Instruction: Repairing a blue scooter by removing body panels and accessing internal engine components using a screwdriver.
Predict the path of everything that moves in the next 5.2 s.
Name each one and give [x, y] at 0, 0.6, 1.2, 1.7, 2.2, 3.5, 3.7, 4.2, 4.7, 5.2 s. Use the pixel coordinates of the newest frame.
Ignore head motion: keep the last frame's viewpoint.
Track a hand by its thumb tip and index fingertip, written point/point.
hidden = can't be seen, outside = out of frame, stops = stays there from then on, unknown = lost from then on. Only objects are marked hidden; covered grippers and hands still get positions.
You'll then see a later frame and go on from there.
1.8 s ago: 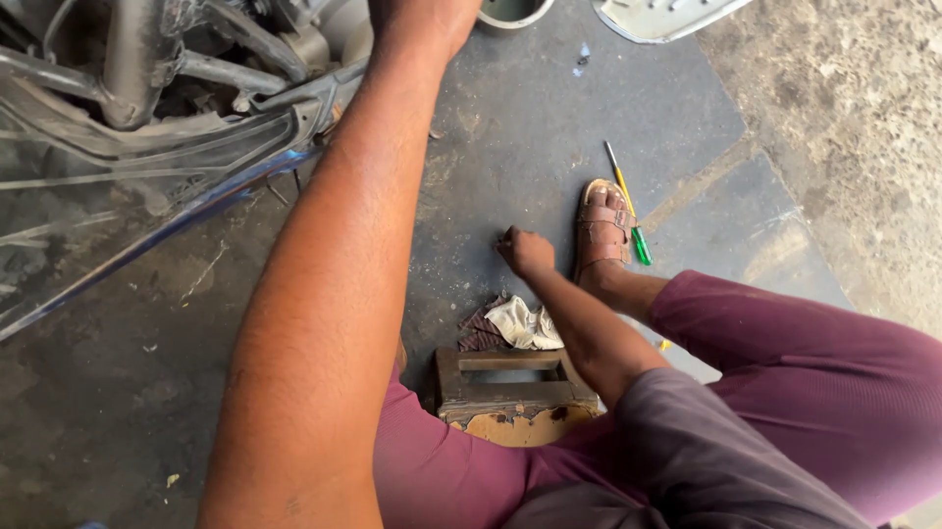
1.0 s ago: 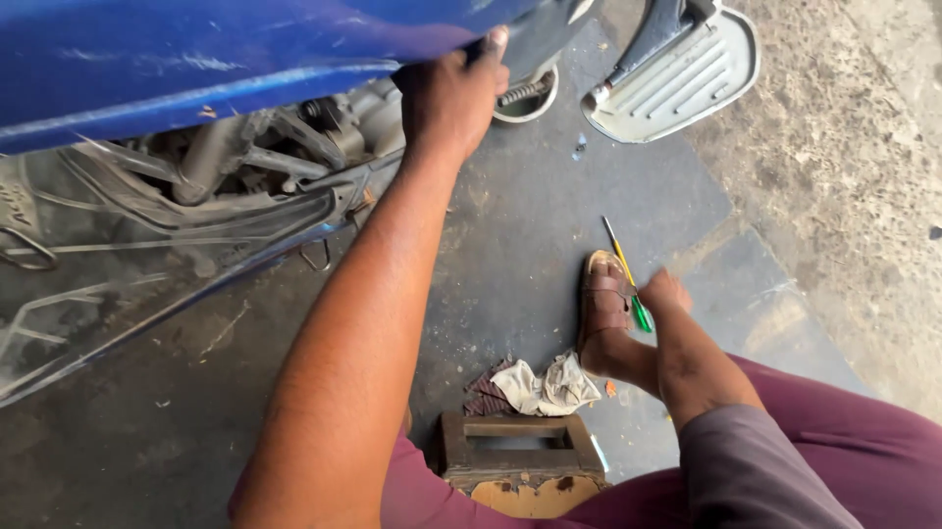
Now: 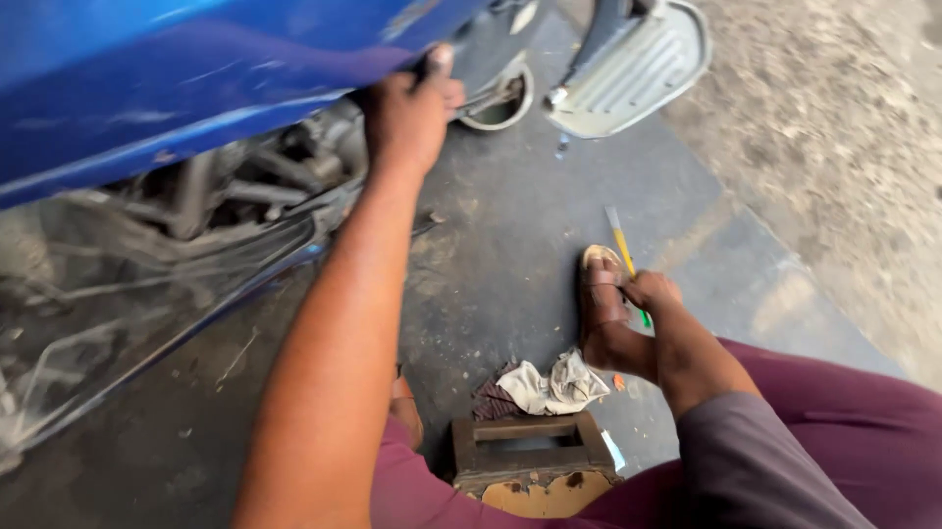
yellow screwdriver with green handle: [630, 267] [630, 267] [630, 267] [630, 267] [622, 251] [515, 109] [472, 68] [484, 95] [442, 101] [376, 114]
left hand: [445, 49]/[452, 74] [447, 44]/[459, 85] [443, 44]/[455, 88] [441, 50]/[453, 92] [441, 43]/[447, 70] [398, 37]/[442, 23] [416, 43]/[447, 22] [409, 48]/[440, 22] [412, 50]/[439, 29] [417, 19]/[437, 24]
right hand: [620, 287]/[634, 288] [629, 255]/[650, 267] [647, 234]/[648, 245] [678, 211]/[664, 224] [635, 275]/[640, 269] [530, 62]/[497, 64] [489, 51]/[451, 56] [470, 101]/[464, 82] [451, 96]/[459, 80] [435, 86]/[433, 58]

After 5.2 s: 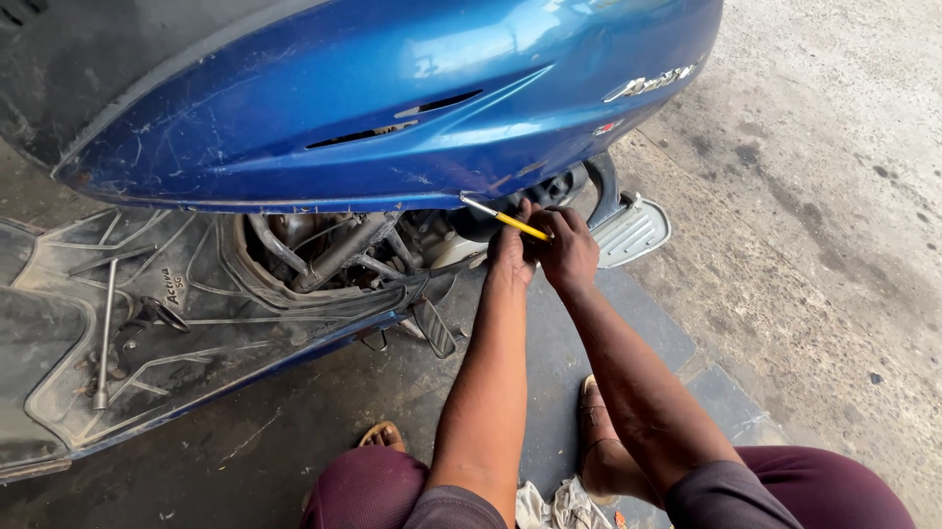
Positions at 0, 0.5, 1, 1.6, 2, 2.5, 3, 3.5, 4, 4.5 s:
yellow screwdriver with green handle: [533, 231] [572, 286] [582, 279] [612, 264] [602, 263] [586, 271] [575, 243] [578, 244] [576, 242] [568, 239]
left hand: [522, 200]/[530, 205] [517, 197]/[527, 206] [518, 200]/[526, 206] [522, 197]/[529, 204] [521, 193]/[526, 195] [533, 185]/[533, 195] [538, 159]/[545, 182] [532, 155]/[548, 190] [530, 154]/[551, 189] [552, 169]/[561, 185]
right hand: [535, 233]/[539, 217] [568, 302]/[578, 290] [595, 298]/[590, 283] [617, 274]/[613, 248] [646, 302]/[600, 262] [604, 305]/[596, 279] [594, 278]/[587, 251] [588, 273]/[582, 246] [584, 267]/[578, 241] [570, 270]/[567, 235]

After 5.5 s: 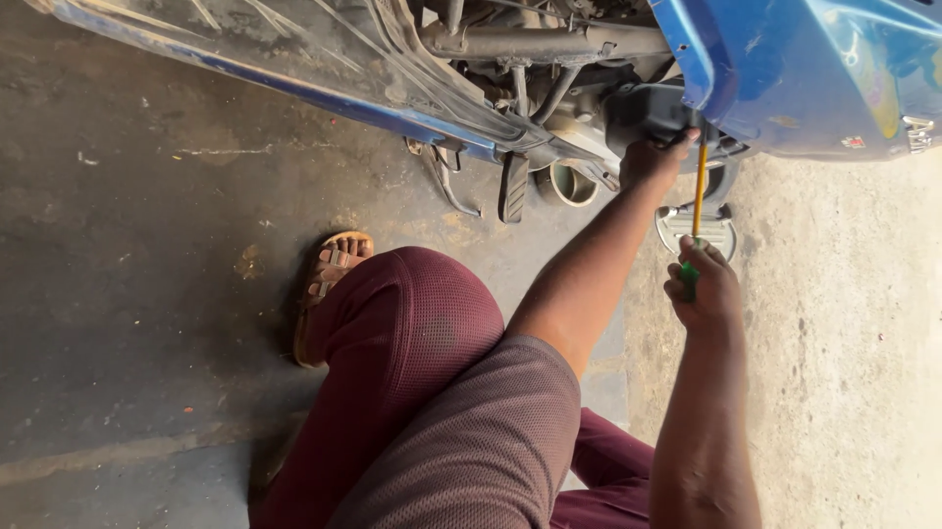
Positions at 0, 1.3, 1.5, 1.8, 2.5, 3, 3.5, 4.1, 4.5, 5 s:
left hand: [700, 133]/[683, 160] [693, 139]/[685, 159] [688, 140]/[682, 158] [682, 140]/[683, 157] [686, 134]/[686, 142] [699, 130]/[695, 145] [708, 138]/[680, 146] [710, 139]/[689, 152] [715, 140]/[691, 150] [701, 142]/[684, 146]
right hand: [702, 235]/[691, 243] [713, 237]/[686, 245] [699, 237]/[687, 243] [697, 238]/[688, 247] [701, 230]/[691, 239] [714, 229]/[690, 243] [722, 225]/[683, 231] [710, 229]/[683, 230] [707, 224]/[684, 234] [689, 226]/[692, 232]

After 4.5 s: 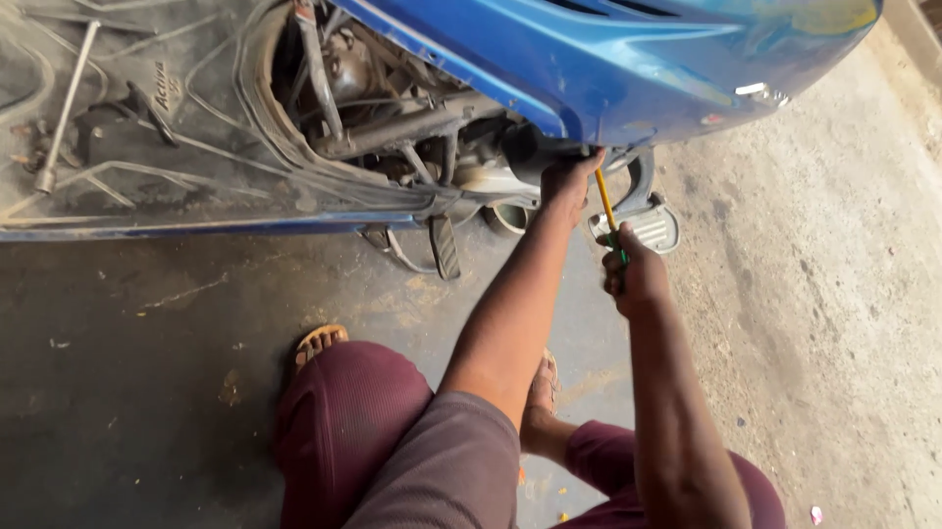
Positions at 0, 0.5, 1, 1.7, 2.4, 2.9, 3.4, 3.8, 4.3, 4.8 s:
yellow screwdriver with green handle: [608, 215] [602, 216] [607, 207] [608, 260] [617, 297] [620, 291] [586, 256] [572, 240] [561, 222] [543, 228]
left hand: [606, 149]/[594, 160] [597, 152]/[587, 158] [554, 162]/[564, 175] [513, 199]/[518, 184] [530, 218]/[537, 198] [530, 223]/[541, 207] [525, 170]/[524, 166] [524, 157]/[523, 159] [516, 150]/[514, 154] [542, 205]/[542, 208]
right hand: [625, 224]/[611, 238] [607, 232]/[616, 235] [614, 227]/[618, 225] [622, 283]/[625, 273] [636, 329]/[636, 313] [638, 328]/[643, 301] [599, 284]/[599, 273] [579, 263]/[581, 259] [562, 258]/[575, 247] [562, 259]/[554, 262]

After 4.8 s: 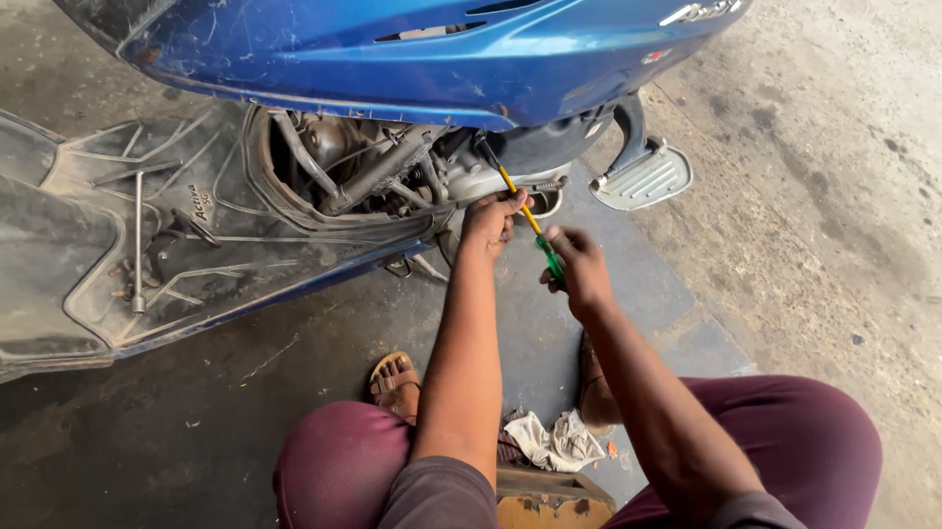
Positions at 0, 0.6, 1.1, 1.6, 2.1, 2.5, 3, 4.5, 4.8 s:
yellow screwdriver with green handle: [527, 215] [538, 208] [539, 211] [537, 203] [542, 204] [539, 203] [533, 211] [532, 206] [539, 197]
left hand: [523, 193]/[525, 195] [534, 192]/[533, 196] [538, 195]/[538, 197] [545, 193]/[547, 201] [546, 202]/[550, 205] [547, 200]/[549, 204] [542, 201]/[547, 207] [549, 209]/[543, 210] [552, 202]/[550, 207]
right hand: [546, 239]/[545, 243] [554, 244]/[568, 232] [564, 212]/[563, 227] [561, 215]/[551, 233] [565, 219]/[552, 235] [565, 217]/[553, 231] [554, 222]/[529, 243] [567, 214]/[561, 226] [564, 217]/[554, 233]

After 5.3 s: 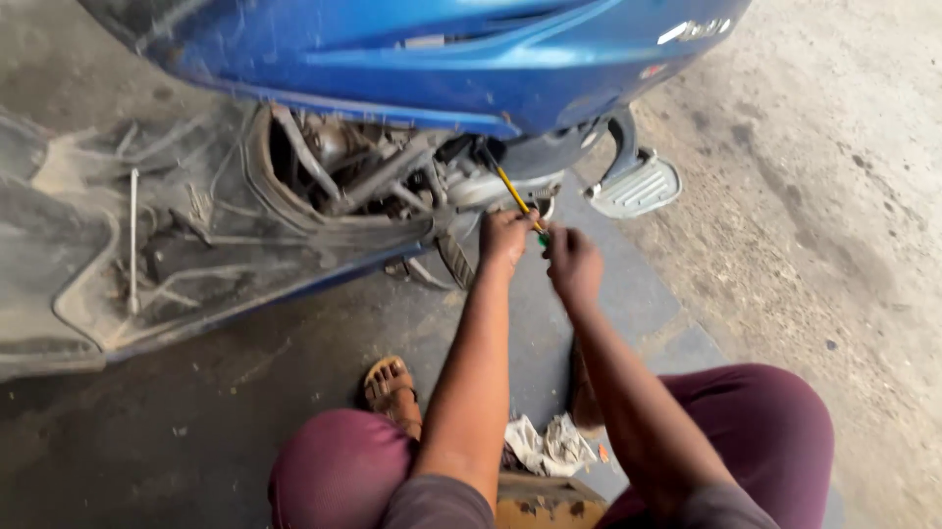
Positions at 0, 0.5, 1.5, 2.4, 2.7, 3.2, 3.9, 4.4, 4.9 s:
yellow screwdriver with green handle: [524, 209] [523, 212] [526, 212] [737, 305] [782, 308] [691, 288] [679, 261] [679, 243] [666, 256]
handful of small screws: hidden hidden hidden [567, 268] [588, 284] [621, 235] [633, 224] [615, 200] [613, 200]
left hand: [536, 212]/[539, 221] [533, 211]/[539, 225] [534, 208]/[538, 214] [569, 229]/[576, 227] [596, 255]/[593, 244] [613, 200]/[616, 191] [635, 193]/[630, 191] [615, 165]/[613, 163] [618, 171]/[615, 167]
right hand: [553, 221]/[544, 234] [551, 230]/[543, 239] [544, 228]/[541, 242] [769, 346]/[765, 327] [812, 350]/[811, 331] [720, 319]/[718, 303] [700, 292]/[704, 276] [702, 273]/[702, 258] [699, 283]/[685, 276]

